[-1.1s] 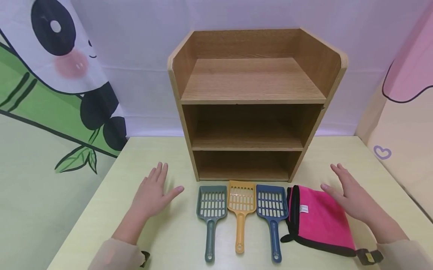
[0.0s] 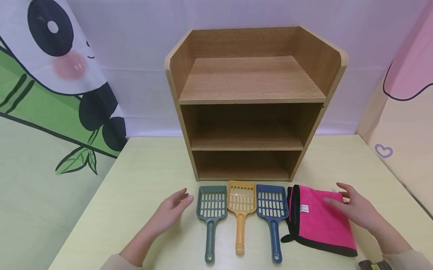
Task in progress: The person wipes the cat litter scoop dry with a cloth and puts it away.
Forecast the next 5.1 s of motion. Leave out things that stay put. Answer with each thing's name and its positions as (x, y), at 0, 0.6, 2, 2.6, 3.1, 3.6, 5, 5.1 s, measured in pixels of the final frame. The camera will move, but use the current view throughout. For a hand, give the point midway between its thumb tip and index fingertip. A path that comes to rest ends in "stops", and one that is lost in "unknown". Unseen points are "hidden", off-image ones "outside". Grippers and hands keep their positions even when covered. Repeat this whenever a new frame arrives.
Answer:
green litter scoop: (211, 214) (211, 214) (200, 199) (196, 191) (207, 182) (226, 176) (252, 177) (252, 177)
pink cloth with black trim: (321, 219) (320, 219) (331, 205) (331, 198) (324, 191) (319, 183) (279, 180) (279, 181)
left hand: (184, 191) (194, 213) (177, 204) (169, 192) (176, 185) (192, 180) (219, 175) (220, 176)
right hand: (325, 190) (324, 204) (337, 192) (334, 180) (327, 172) (323, 162) (273, 162) (273, 162)

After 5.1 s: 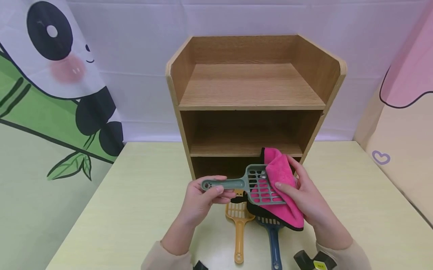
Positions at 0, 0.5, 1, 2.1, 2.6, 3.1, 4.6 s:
green litter scoop: (252, 184) (249, 193) (251, 195) (249, 216) (252, 230) (253, 225) (252, 222)
pink cloth with black trim: (279, 187) (277, 193) (280, 192) (274, 202) (257, 206) (259, 202) (259, 200)
left hand: (220, 183) (222, 196) (224, 199) (219, 213) (227, 222) (227, 219) (229, 218)
right hand: (273, 168) (269, 179) (270, 177) (261, 198) (246, 206) (249, 201) (250, 200)

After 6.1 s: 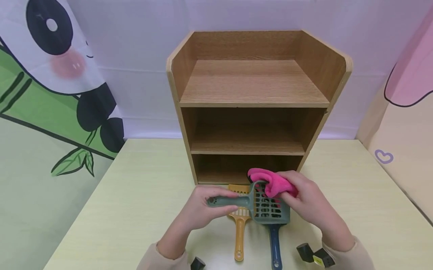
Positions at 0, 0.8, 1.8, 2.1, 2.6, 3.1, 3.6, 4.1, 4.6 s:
green litter scoop: (257, 202) (261, 210) (257, 187) (255, 178) (257, 167) (265, 173) (268, 176) (268, 178) (268, 172)
pink cloth with black trim: (277, 184) (267, 189) (289, 176) (288, 181) (281, 184) (279, 182) (282, 179) (292, 173) (287, 172)
left hand: (231, 202) (236, 206) (231, 191) (229, 187) (236, 184) (249, 195) (252, 199) (250, 200) (252, 192)
right hand: (269, 184) (260, 188) (280, 165) (279, 164) (279, 165) (272, 170) (276, 169) (288, 163) (278, 163)

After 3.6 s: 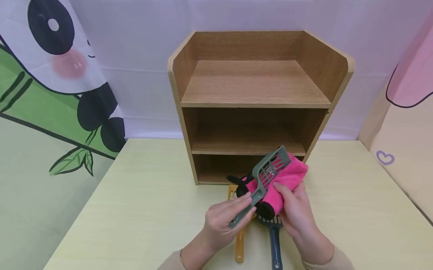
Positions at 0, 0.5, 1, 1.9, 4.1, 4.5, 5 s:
pink cloth with black trim: (280, 184) (290, 179) (285, 177) (290, 176) (299, 187) stops
left hand: (248, 205) (246, 205) (248, 197) (247, 199) (229, 193) stops
right hand: (274, 173) (286, 168) (276, 168) (285, 165) (280, 169) (283, 167) unknown

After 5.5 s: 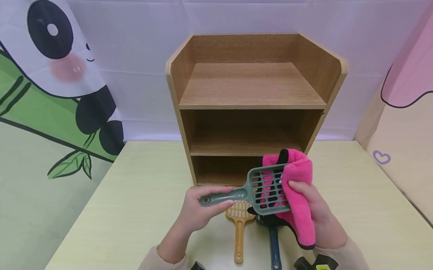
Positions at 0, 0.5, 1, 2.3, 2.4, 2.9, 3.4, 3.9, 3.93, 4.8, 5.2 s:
green litter scoop: (256, 192) (253, 191) (247, 185) (248, 193) (247, 193) (249, 192) (249, 194) (246, 191) (246, 191) (251, 194) (241, 190)
pink cloth with black trim: (291, 189) (289, 189) (299, 180) (284, 186) (286, 185) (274, 186) (276, 187) (282, 185) (282, 186) (281, 189) (288, 193)

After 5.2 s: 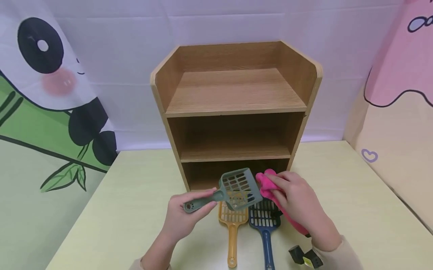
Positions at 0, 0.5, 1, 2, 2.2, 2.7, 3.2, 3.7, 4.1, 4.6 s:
green litter scoop: (229, 193) (213, 173) (191, 123) (189, 101) (187, 102) (189, 96) (188, 92) (188, 88) stops
left hand: (208, 199) (183, 184) (162, 138) (175, 121) (170, 126) (174, 118) (176, 109) (178, 105) (178, 103) (174, 114)

